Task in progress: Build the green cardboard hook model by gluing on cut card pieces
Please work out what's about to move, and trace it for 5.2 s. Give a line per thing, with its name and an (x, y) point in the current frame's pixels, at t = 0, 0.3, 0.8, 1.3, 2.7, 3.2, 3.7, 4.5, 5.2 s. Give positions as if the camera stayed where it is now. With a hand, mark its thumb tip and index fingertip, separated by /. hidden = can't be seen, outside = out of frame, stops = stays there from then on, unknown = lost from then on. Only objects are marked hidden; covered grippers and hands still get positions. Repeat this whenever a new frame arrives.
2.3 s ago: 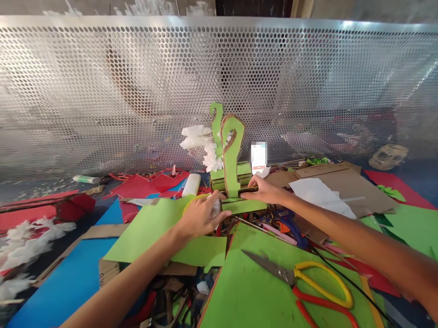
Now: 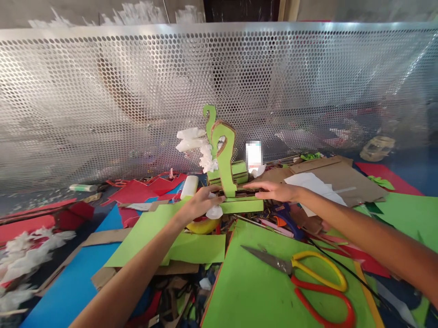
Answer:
green cardboard hook model: (229, 178) (228, 179) (231, 179) (232, 174) (236, 176) (234, 190) (233, 215) (236, 197) (245, 219)
crumpled white tissue: (214, 212) (215, 211) (216, 211) (217, 204) (206, 208) hidden hidden hidden hidden
left hand: (227, 199)/(225, 191) (226, 199)/(227, 192) (225, 198)/(225, 191) (222, 192)/(222, 187) (218, 191)/(216, 194) (229, 214)/(220, 196) (219, 200)/(218, 177) unknown
right hand: (254, 197)/(242, 188) (254, 197)/(242, 188) (254, 197)/(243, 189) (253, 190)/(246, 185) (253, 191)/(256, 178) (258, 211)/(250, 184) (263, 201)/(257, 177) (264, 191)/(258, 169) (258, 193)/(253, 180)

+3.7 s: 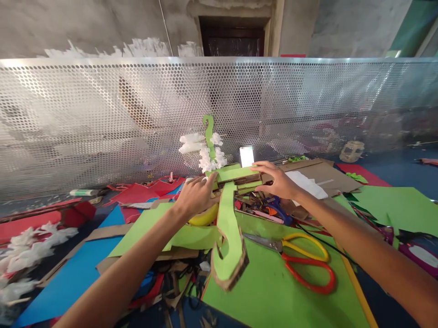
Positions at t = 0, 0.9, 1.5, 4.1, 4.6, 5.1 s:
green cardboard hook model: (229, 205) (230, 189) (240, 212) (251, 182) stops

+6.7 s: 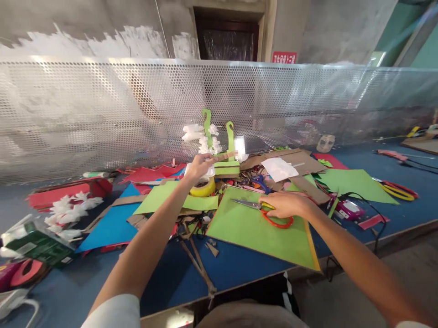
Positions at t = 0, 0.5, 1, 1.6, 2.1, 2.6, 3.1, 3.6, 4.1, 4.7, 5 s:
scissors with red and yellow handles: (266, 210) (240, 184) (243, 184) (246, 186) (246, 188) (263, 173) (281, 164) (270, 171) (257, 178) stops
brown cardboard strip: (224, 156) (216, 147) (225, 153) (234, 159) (235, 160) (222, 187) (263, 204) (246, 182) (242, 180) (241, 187) (236, 174)
crumpled white tissue: (209, 172) (206, 167) (216, 173) (223, 177) (222, 178) (209, 195) (240, 210) (227, 198) (211, 184) (222, 201) (227, 189)
left hand: (218, 159)/(216, 162) (210, 153)/(208, 159) (221, 157)/(218, 163) (230, 161)/(227, 167) (231, 163)/(226, 169) (225, 188)/(219, 187) (254, 202)/(259, 196) (239, 178)/(238, 178) (226, 168)/(226, 165) (242, 195)/(237, 198) (239, 170)/(231, 179)
right hand: (270, 215)/(263, 209) (235, 190)/(240, 185) (238, 189)/(239, 187) (238, 186)/(246, 191) (238, 186)/(244, 194) (257, 166)/(256, 176) (280, 154)/(273, 164) (263, 168)/(261, 170) (247, 185)/(250, 176) (245, 181)/(250, 175) (252, 176)/(248, 178)

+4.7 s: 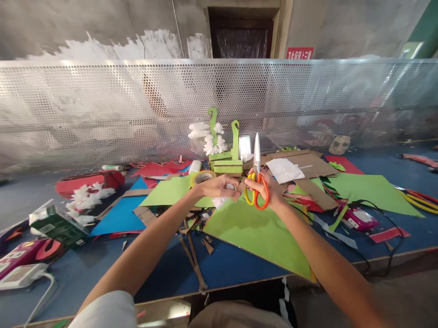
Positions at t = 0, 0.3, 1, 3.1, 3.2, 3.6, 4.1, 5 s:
scissors with red and yellow handles: (257, 178) (255, 179) (247, 189) hidden (245, 191) stops
brown cardboard strip: (240, 187) (236, 173) (228, 164) (221, 160) stops
crumpled white tissue: (220, 200) (226, 187) (229, 182) (224, 178) stops
left hand: (240, 195)/(236, 198) (239, 170)/(232, 178) (229, 160)/(223, 172) (222, 156)/(218, 167) (222, 157)/(219, 167) (222, 158)/(219, 169) (222, 157)/(220, 169) (226, 158)/(221, 170)
right hand: (244, 181)/(250, 175) (250, 176)/(249, 178) (239, 184)/(242, 192) unknown

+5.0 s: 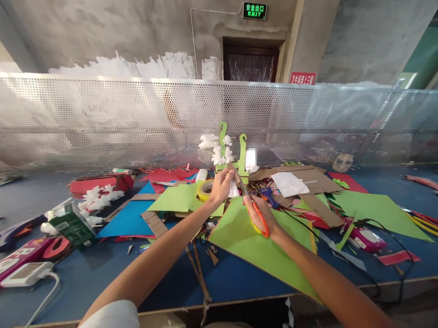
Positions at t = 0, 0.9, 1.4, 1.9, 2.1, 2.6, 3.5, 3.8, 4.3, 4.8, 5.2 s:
green cardboard hook model: (242, 162) (242, 162) (242, 162) (242, 162) (242, 162) (241, 163) (243, 173) (242, 171) (247, 161) stops
scissors with red and yellow handles: (252, 205) (253, 225) stops
brown cardboard strip: (232, 172) (228, 171) (233, 173) (229, 165) (222, 164) (225, 173) (232, 176) (231, 174) (231, 168) (234, 167) (235, 166)
crumpled white tissue: (233, 190) (227, 187) (223, 186) (212, 177) (207, 174) (210, 181) (215, 186) (218, 183) (218, 177) (221, 174) (221, 174)
left hand: (236, 169)/(230, 180) (235, 174)/(231, 177) (236, 174)/(231, 180) (223, 167)/(219, 173) (218, 165)/(214, 172) (220, 175)/(217, 180) (229, 177)/(218, 184) (228, 174)/(220, 179) (227, 169)/(221, 173) (229, 167)/(226, 171) (231, 167)/(228, 173)
right hand: (245, 195)/(245, 208) (249, 227)/(250, 224) (237, 175)/(235, 175) (236, 162)/(241, 163) (244, 159)/(250, 156) (243, 169)/(244, 163) (246, 176)/(246, 176) (245, 176)/(245, 175) (248, 166)/(248, 163) (241, 169)/(241, 168) (241, 165)/(242, 167)

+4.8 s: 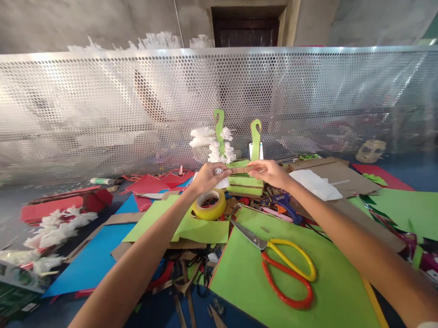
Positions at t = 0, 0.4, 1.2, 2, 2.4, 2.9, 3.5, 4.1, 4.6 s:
green cardboard hook model: (253, 165) (253, 165) (253, 169) (252, 175) (253, 176) (257, 181) (256, 177) (257, 183) (257, 177)
brown cardboard strip: (238, 170) (240, 170) (229, 170) (234, 185) (235, 188) (236, 189) (236, 187) (237, 185) (238, 183)
crumpled white tissue: (222, 181) (222, 183) (213, 182) (214, 195) (214, 199) (216, 198) (218, 194) (221, 190) (222, 189)
left hand: (231, 171)/(228, 176) (234, 172)/(230, 179) (224, 170)/(218, 177) (233, 186)/(220, 192) (235, 190)/(220, 197) (235, 190)/(220, 195) (231, 189)/(223, 190) (233, 183)/(228, 187) (233, 183)/(229, 186)
right hand: (249, 173)/(247, 170) (248, 168)/(249, 170) (254, 165)/(262, 161) (254, 183)/(255, 179) (254, 185)/(254, 182) (248, 191)/(247, 189) (246, 189)/(248, 187) (245, 192)/(248, 188) (245, 187)/(248, 183)

